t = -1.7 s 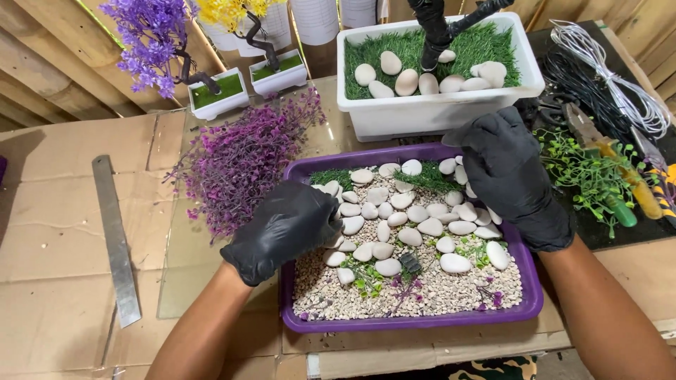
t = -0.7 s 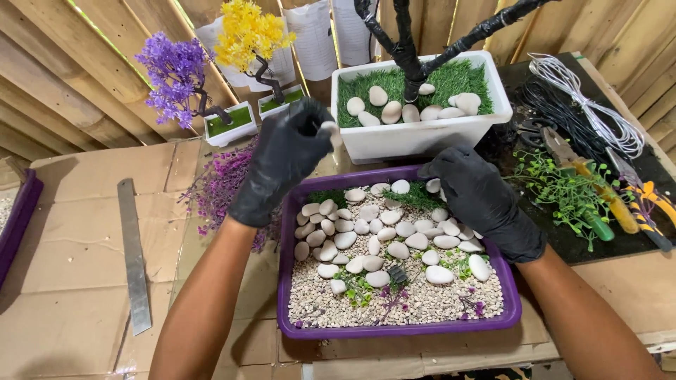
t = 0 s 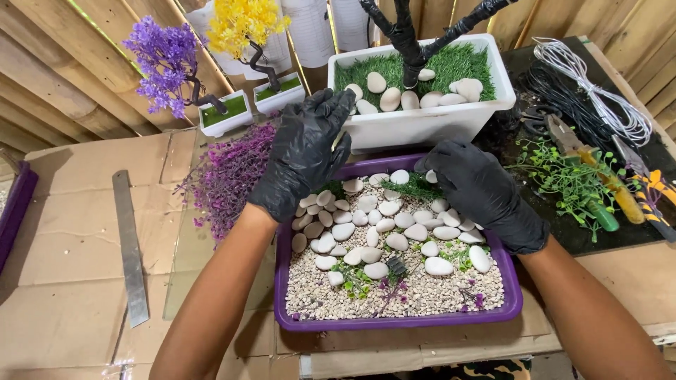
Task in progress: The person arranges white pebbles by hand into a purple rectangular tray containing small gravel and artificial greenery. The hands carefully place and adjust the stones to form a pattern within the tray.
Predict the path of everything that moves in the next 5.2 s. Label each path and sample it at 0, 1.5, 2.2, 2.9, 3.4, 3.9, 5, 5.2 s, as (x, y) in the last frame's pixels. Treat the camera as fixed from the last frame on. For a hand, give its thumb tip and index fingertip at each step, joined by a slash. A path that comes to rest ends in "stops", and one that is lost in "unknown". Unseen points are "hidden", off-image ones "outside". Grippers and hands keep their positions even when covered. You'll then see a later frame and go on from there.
oval white pebble: hidden hidden hidden hidden hidden hidden (344, 231) (391, 146)
left hand: (346, 138)/(356, 94) (313, 179)/(315, 172) (297, 211)/(295, 203) (315, 212)/(316, 197) (326, 228)/(323, 236) (319, 229)/(314, 229) (347, 217)/(345, 218) (343, 221)/(344, 212)
right hand: (431, 166)/(421, 157) (424, 171)/(421, 164) (420, 173)/(419, 163) (422, 169)/(419, 164) (409, 202)/(395, 193) (408, 185)/(400, 175) (358, 248)/(352, 243) (396, 175)/(390, 160)

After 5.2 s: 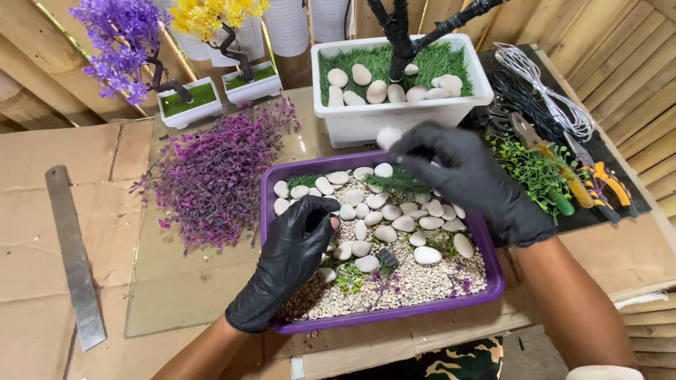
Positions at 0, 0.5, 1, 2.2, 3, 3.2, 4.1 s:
oval white pebble: (390, 138) (421, 83) stops
left hand: (337, 215)/(338, 206) (361, 248)/(362, 234) (367, 261)/(373, 240) (344, 238)/(344, 229) (350, 239)/(345, 227) (335, 227)/(339, 218) (334, 222)/(335, 216)
right hand: (396, 167)/(388, 152) (439, 152)/(435, 137) (441, 108)/(429, 70) (440, 208)/(430, 196) (423, 197)/(417, 187) (415, 209)/(403, 208) (417, 172)/(425, 155)

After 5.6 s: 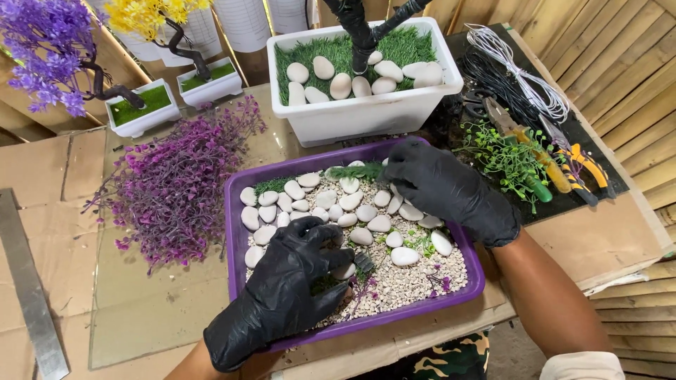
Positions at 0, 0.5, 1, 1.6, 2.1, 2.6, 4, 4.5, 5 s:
left hand: (349, 279)/(342, 272) (347, 281)/(334, 273) (307, 233)/(305, 226) (283, 226)/(282, 221) (305, 238)/(303, 223) (300, 242)/(296, 228) (277, 225)/(285, 212) (280, 228)/(287, 215) (285, 228)/(288, 214)
right hand: (393, 183)/(382, 183) (409, 201)/(405, 185) (402, 176)/(403, 162) (391, 178)/(389, 171) (378, 199)/(378, 198) (364, 207)/(373, 209) (406, 168)/(403, 153) (402, 180)/(405, 161) (405, 171)/(400, 160)

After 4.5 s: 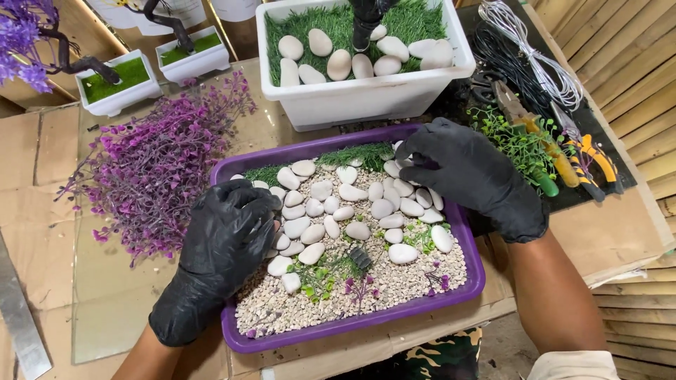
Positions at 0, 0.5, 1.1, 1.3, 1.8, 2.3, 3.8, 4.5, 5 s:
artificial grass strip: (356, 156) (356, 156) (356, 156) (356, 156) (356, 156) (356, 156) (321, 159) stops
right hand: (402, 171)/(406, 150) (406, 161)/(401, 148) (391, 166)/(384, 155) (400, 155)/(391, 145) (401, 169)/(395, 159) (385, 176)/(395, 161) (388, 171)/(357, 157) (412, 168)/(408, 157) (414, 171)/(414, 163)

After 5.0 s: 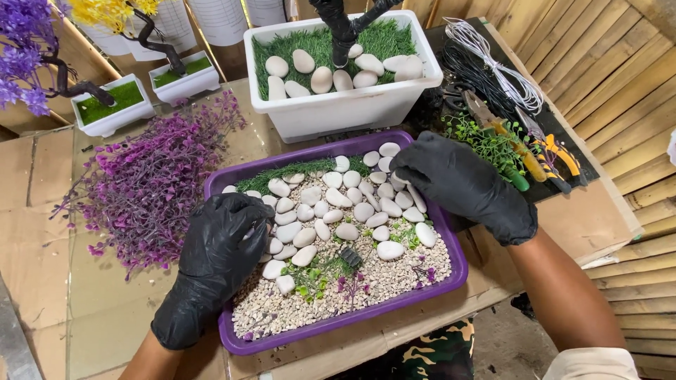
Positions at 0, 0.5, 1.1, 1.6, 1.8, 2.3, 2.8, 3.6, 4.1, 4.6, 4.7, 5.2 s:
narrow white pebble: (416, 197) (416, 195) (415, 192) (405, 186) (400, 183) (334, 53) stops
flat white pebble: hidden hidden hidden hidden hidden hidden hidden (334, 197) (355, 112) (391, 63) stops
left hand: (266, 221)/(268, 211) (266, 222)/(269, 213) (264, 221)/(269, 209) (265, 222)/(268, 216) (265, 219)/(266, 217) (259, 222)/(264, 215) (275, 240)/(266, 232) (272, 232)/(265, 223) (271, 229)/(264, 223) (276, 229)/(269, 222) stops
right hand: (396, 174)/(395, 166) (397, 211)/(391, 195) (406, 202)/(411, 183) (404, 201)/(409, 195) (408, 190)/(405, 172) (394, 101)/(388, 82) (344, 222)/(336, 205) (337, 208)/(329, 189) (358, 126)/(348, 109) (391, 137)/(394, 130) (395, 173)/(394, 163) (393, 199)/(399, 180)

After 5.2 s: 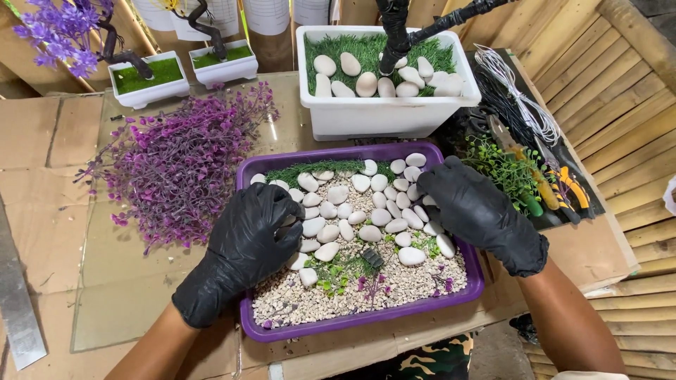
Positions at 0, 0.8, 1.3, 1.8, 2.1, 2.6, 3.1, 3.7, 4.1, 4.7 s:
long white pebble: (429, 199) (429, 111) (428, 54) stops
left hand: (302, 220)/(294, 214) (288, 222)/(293, 219) (290, 221)/(294, 219) (290, 224)/(292, 206) (290, 214)/(293, 206) (276, 217)/(273, 212) (275, 220)/(270, 207) (277, 215)/(277, 212) (279, 218)/(279, 209) (295, 197)/(309, 175)
right hand: (416, 208)/(424, 191) (438, 52)/(437, 46) (462, 74)/(436, 60) (378, 178)/(375, 174) (363, 181)/(366, 181) (372, 172)/(370, 171) (372, 181)/(369, 175) stops

